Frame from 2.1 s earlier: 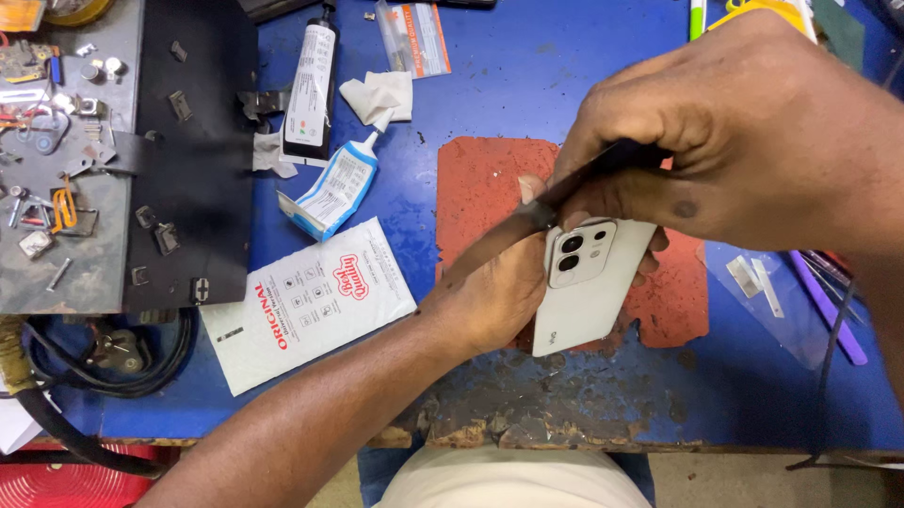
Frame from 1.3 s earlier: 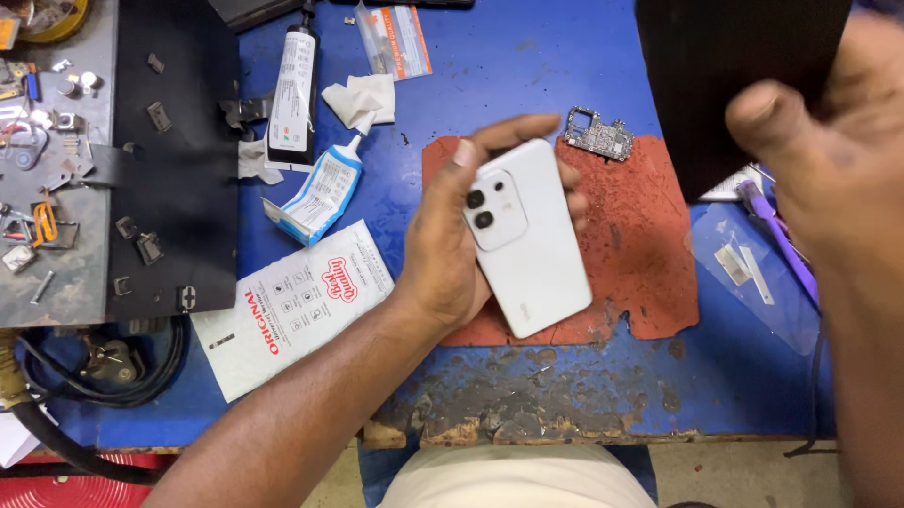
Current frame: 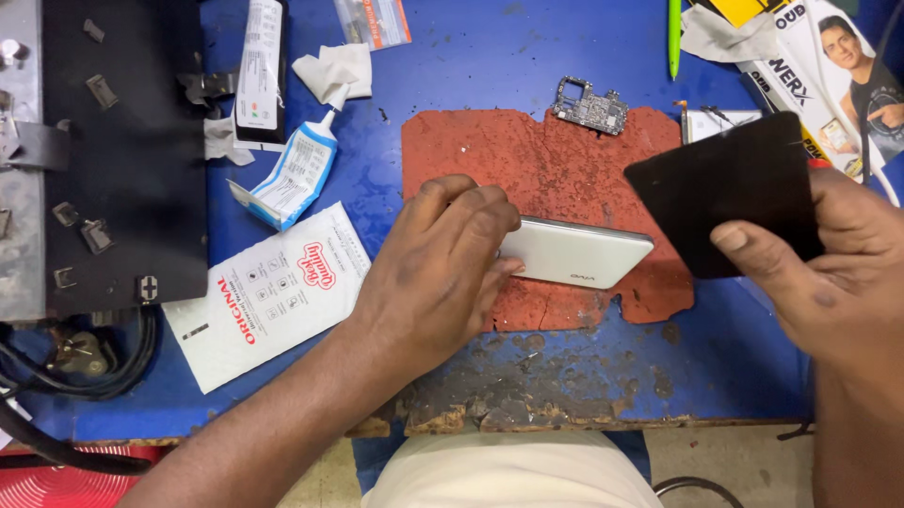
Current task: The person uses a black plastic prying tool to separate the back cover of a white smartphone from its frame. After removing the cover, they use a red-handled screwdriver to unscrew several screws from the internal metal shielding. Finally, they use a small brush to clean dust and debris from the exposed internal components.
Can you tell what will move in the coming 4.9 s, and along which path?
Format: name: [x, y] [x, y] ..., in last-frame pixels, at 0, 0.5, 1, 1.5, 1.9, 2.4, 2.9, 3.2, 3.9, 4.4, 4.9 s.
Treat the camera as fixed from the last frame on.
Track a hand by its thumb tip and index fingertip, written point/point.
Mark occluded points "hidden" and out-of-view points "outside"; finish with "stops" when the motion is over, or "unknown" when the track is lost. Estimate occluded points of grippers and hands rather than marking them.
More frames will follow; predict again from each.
white smartphone: [551, 251] [553, 252] [553, 259] [539, 249] [537, 251] [540, 250] [537, 248] stops
black plastic prying sheet: [723, 190] [705, 225] [703, 246] [723, 266] [717, 280] [705, 275] [694, 260] [695, 273] [694, 277] [682, 280] [646, 286]
left hand: [515, 266]/[513, 223] [525, 276]/[513, 220] [555, 281]/[536, 225] [596, 299]/[587, 244] [595, 296]/[588, 250] [594, 294]/[593, 247] [585, 268]/[589, 240] [585, 268]/[584, 246] [590, 277]/[585, 252] [591, 276]/[593, 239] [598, 297]/[593, 244]
right hand: [724, 230]/[730, 206] [712, 236]/[730, 213] [716, 254]/[725, 226] [741, 281]/[752, 243] [728, 302]/[724, 255] [694, 296]/[693, 257] [668, 291]/[671, 250] [671, 299]/[675, 268] [661, 303]/[669, 273] [671, 307]/[674, 282] [635, 312]/[663, 289]

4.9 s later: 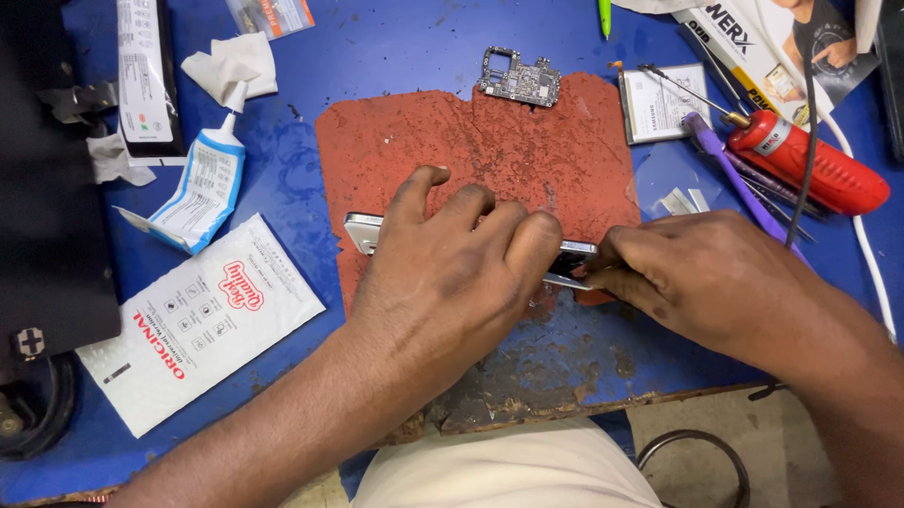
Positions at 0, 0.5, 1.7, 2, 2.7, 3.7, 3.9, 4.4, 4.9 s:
white smartphone: [472, 246] [472, 242] [469, 218] [557, 206] [559, 227] [571, 217] [568, 221] [563, 246] [567, 231]
black plastic prying sheet: [600, 265] [608, 256] [616, 307] [700, 282] [710, 292] [634, 332] [632, 328] [621, 339] [607, 336]
left hand: [547, 288]/[535, 233] [523, 257]/[525, 220] [515, 282]/[532, 160] [607, 275]/[570, 117] [565, 247]/[597, 181] [572, 255]/[546, 220] [585, 284]/[538, 231] [597, 289]/[546, 238] [557, 283]/[544, 241]
right hand: [591, 294]/[618, 266] [582, 289]/[603, 268] [568, 273]/[567, 257] [649, 264]/[652, 234] [646, 235]/[644, 216] [587, 286]/[590, 251] [587, 282]/[594, 252] [581, 288]/[606, 273] [570, 297]/[590, 276]

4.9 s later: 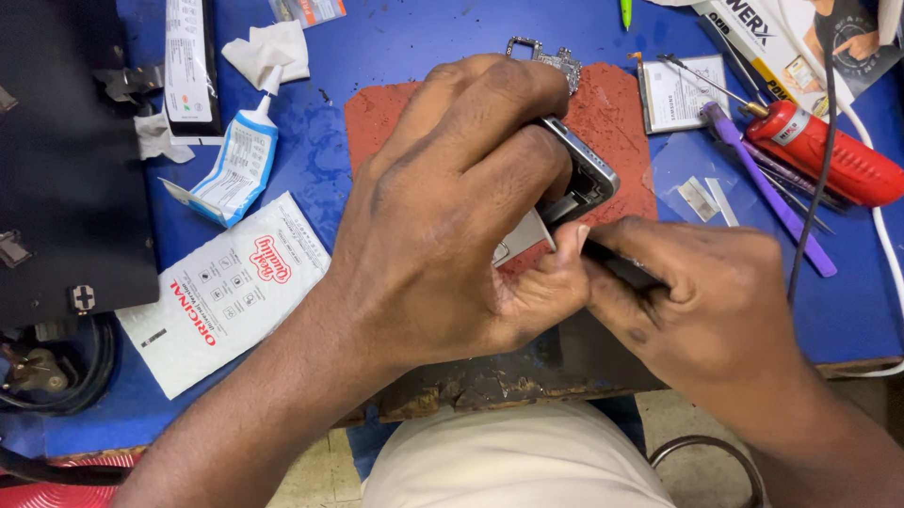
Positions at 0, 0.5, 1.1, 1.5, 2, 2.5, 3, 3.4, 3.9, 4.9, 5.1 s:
black plastic prying sheet: [610, 303] [604, 301] [598, 301] [597, 299] [588, 301] [591, 303] [589, 303] [587, 301] [587, 301] [583, 301] [577, 299]
left hand: [557, 237]/[543, 190] [549, 260]/[530, 195] [548, 258]/[530, 190] [535, 268]/[528, 189] [514, 281]/[541, 179] [501, 294]/[542, 181] [492, 306]/[545, 179] [488, 308]/[546, 176] [486, 311]/[549, 178] [473, 307]/[553, 177] [487, 312]/[543, 188]
right hand: [575, 266]/[594, 245] [569, 270]/[583, 249] [566, 271]/[579, 248] [566, 271]/[580, 251] [557, 275]/[572, 258] [562, 279]/[574, 263] [558, 278]/[571, 261] [557, 278]/[573, 264] [557, 281]/[573, 271] [552, 282]/[568, 272] [550, 280]/[560, 265]

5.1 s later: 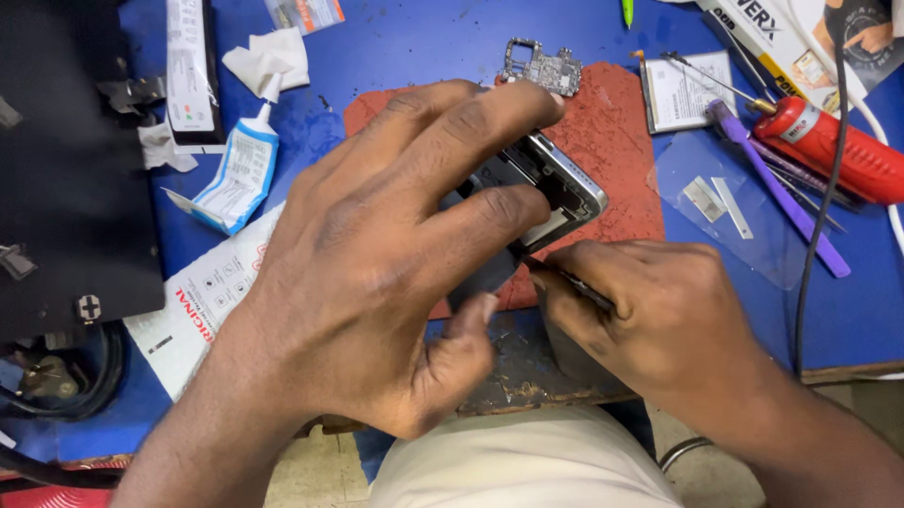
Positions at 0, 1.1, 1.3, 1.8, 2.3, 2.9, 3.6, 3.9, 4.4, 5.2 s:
white smartphone: [544, 186] [525, 233] [528, 231] [532, 233] [527, 234] [525, 229] [520, 231] [520, 233] [515, 234] [512, 235]
black plastic prying sheet: [573, 310] [587, 304] [635, 318] [597, 307] [572, 302] [589, 305] [558, 310] [558, 310] [556, 306] [556, 316]
left hand: [470, 334]/[525, 207] [522, 304]/[512, 259] [512, 310]/[478, 280] [525, 317]/[503, 282] [518, 309]/[496, 275] [501, 315]/[477, 293] [499, 324]/[452, 320] [502, 327]/[478, 308] [498, 333]/[446, 329] [489, 326]/[522, 279]
right hand: [546, 291]/[556, 275] [556, 306]/[571, 282] [609, 285]/[628, 259] [571, 282]/[582, 263] [550, 312]/[566, 290] [559, 311]/[572, 288] [538, 317]/[555, 296] [539, 319]/[557, 304] [536, 323]/[559, 301] [535, 326]/[551, 302]

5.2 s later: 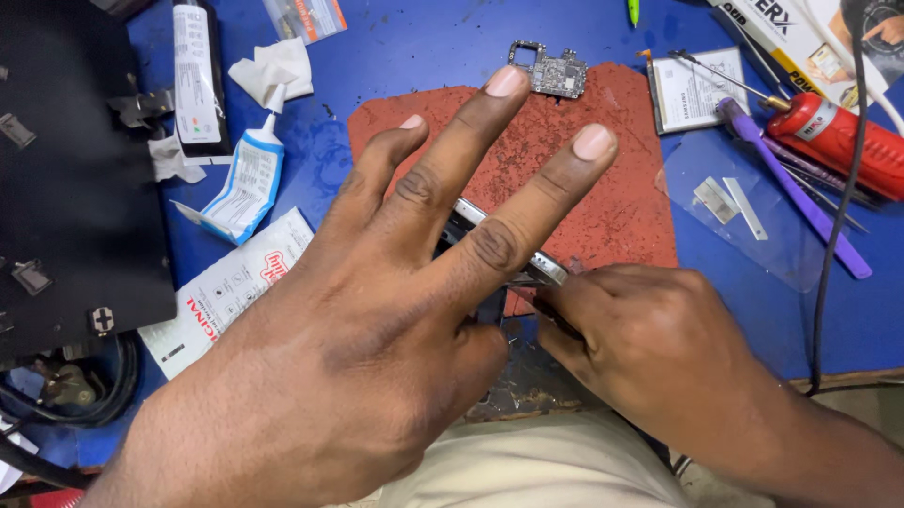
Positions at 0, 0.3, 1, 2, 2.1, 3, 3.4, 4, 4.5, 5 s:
white smartphone: [508, 250] [505, 252] [512, 256] [492, 268] [492, 273] [493, 278] [489, 254] [414, 215] [410, 185] [399, 172]
black plastic prying sheet: [561, 325] [560, 327] [556, 338] [553, 353] [553, 355] [562, 394] [568, 390] [571, 305] [550, 329] [547, 338]
left hand: [484, 346]/[519, 296] [478, 342]/[543, 275] [488, 346]/[585, 226] [457, 383]/[423, 368] [461, 376]/[444, 368] [459, 378]/[463, 370] [465, 387]/[425, 356] [524, 224]/[388, 129] [475, 187]/[335, 96] [456, 179]/[327, 93]
right hand: [539, 334]/[555, 310] [540, 336]/[555, 310] [535, 333]/[550, 312] [531, 336]/[567, 336] [525, 339]/[562, 337] [523, 331]/[540, 312] [521, 320]/[547, 316] [516, 298]/[512, 259] [501, 290]/[495, 259] [492, 287]/[492, 265]

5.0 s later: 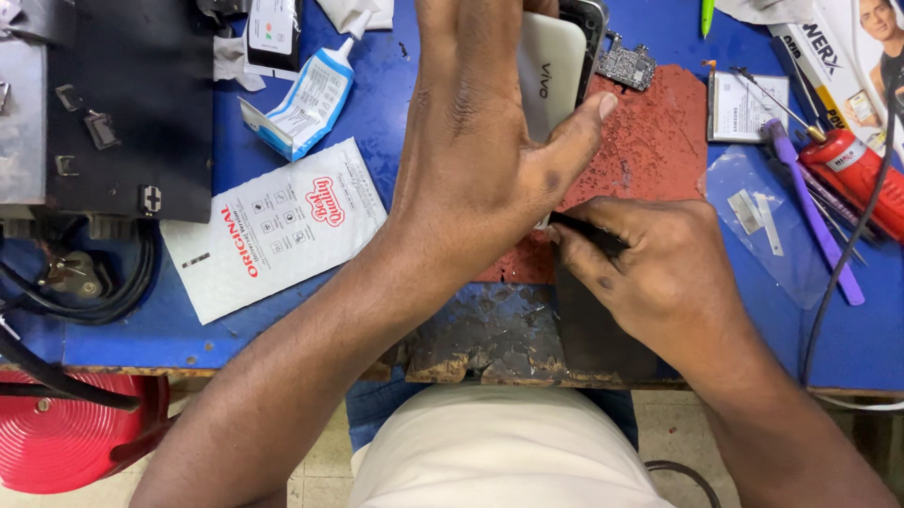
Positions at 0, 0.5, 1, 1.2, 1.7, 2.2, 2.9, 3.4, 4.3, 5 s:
white smartphone: [551, 92] [582, 143] [629, 182] [640, 182] [577, 207] [554, 196] [578, 220] [585, 228] [587, 228] [549, 190]
black plastic prying sheet: [599, 294] [729, 267] [702, 282] stops
left hand: [585, 115]/outside [616, 186]/[580, 51] [649, 226]/[650, 49] [617, 246]/[650, 67] [526, 227]/[522, 118] [448, 111]/[500, 115] [490, 217]/[532, 209] [488, 228]/[525, 216] [492, 225]/[526, 215] [485, 84]/[572, 114]
right hand: [560, 238]/[563, 220] [689, 201]/[699, 169] [640, 157]/[696, 41] [647, 181]/[714, 49] [668, 186]/[683, 127] [569, 208]/[579, 161] [550, 264]/[563, 241] [561, 274]/[560, 249] [561, 280]/[557, 252] [555, 204]/[563, 179]

